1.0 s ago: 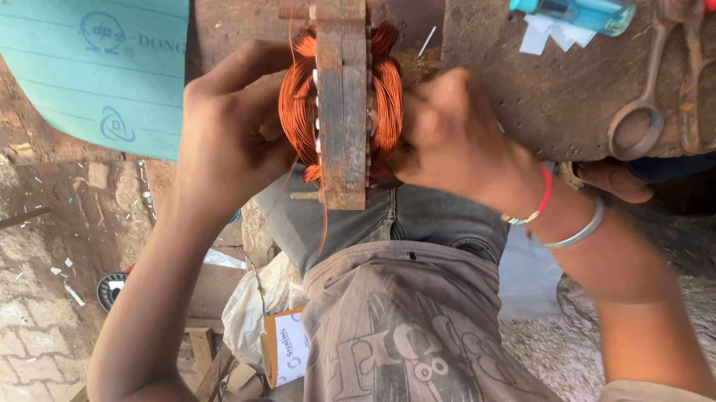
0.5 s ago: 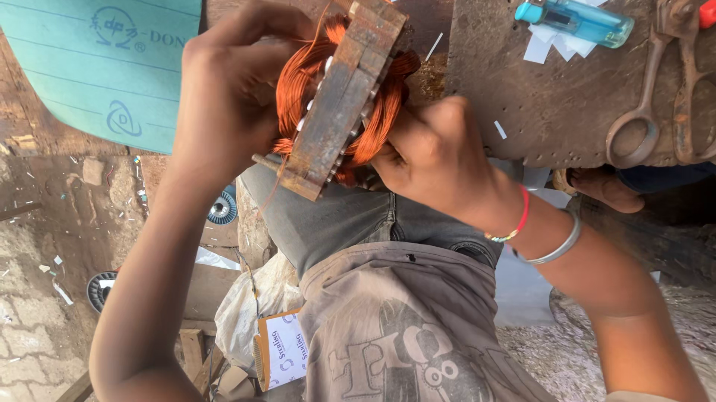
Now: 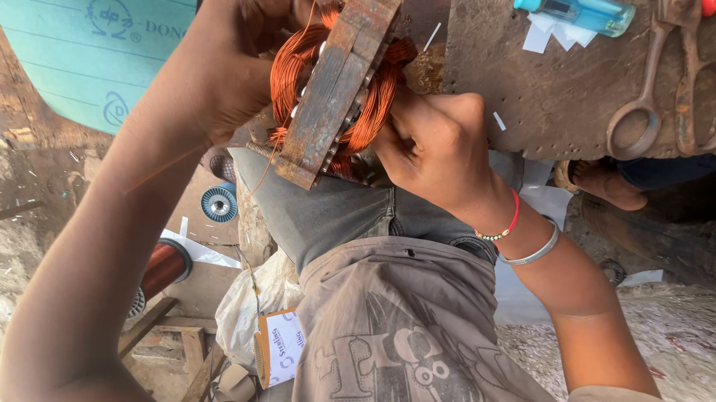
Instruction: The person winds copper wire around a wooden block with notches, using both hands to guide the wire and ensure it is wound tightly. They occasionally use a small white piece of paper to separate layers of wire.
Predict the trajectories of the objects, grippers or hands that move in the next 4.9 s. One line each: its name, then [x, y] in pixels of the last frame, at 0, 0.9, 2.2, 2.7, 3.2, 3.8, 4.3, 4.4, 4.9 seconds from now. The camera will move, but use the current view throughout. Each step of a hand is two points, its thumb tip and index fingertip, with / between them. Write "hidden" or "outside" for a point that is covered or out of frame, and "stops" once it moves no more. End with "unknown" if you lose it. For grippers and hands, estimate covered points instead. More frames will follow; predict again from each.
rusty stator core with copper wire coils: [337, 89] [348, 90] [354, 83] [357, 87] [352, 82] [363, 84] stops
small white paper piece: hidden hidden hidden hidden hidden [419, 210] [397, 229] [404, 228] hidden
left hand: [343, 70]/[337, 39] [348, 85]/[336, 25] [363, 69]/[347, 8] [335, 78]/[343, 40] [341, 78]/[338, 10] [390, 230]/[386, 205] [388, 238]/[387, 221] [382, 237]/[382, 221] [277, 106]/[242, 75]
right hand: [381, 115]/[381, 112] [412, 110]/[425, 128] [414, 111]/[430, 124] [410, 113]/[415, 123] [473, 180]/[485, 181] [436, 217]/[427, 212] [409, 230]/[412, 227] [395, 241]/[409, 219] [423, 126]/[423, 129]

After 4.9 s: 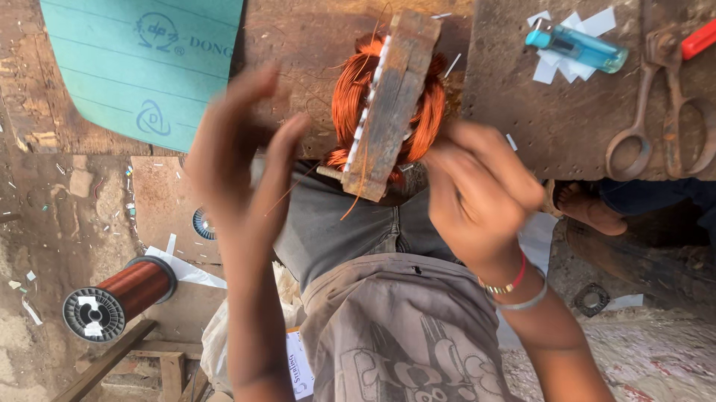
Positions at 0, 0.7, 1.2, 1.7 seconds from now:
left hand: [303, 125]/[273, 96] [371, 108]/[352, 55] [372, 111]/[347, 63] [369, 112]/[351, 55]
right hand: [436, 147]/[438, 149] [419, 141]/[414, 121] [381, 141]/[405, 111] [413, 143]/[432, 156]

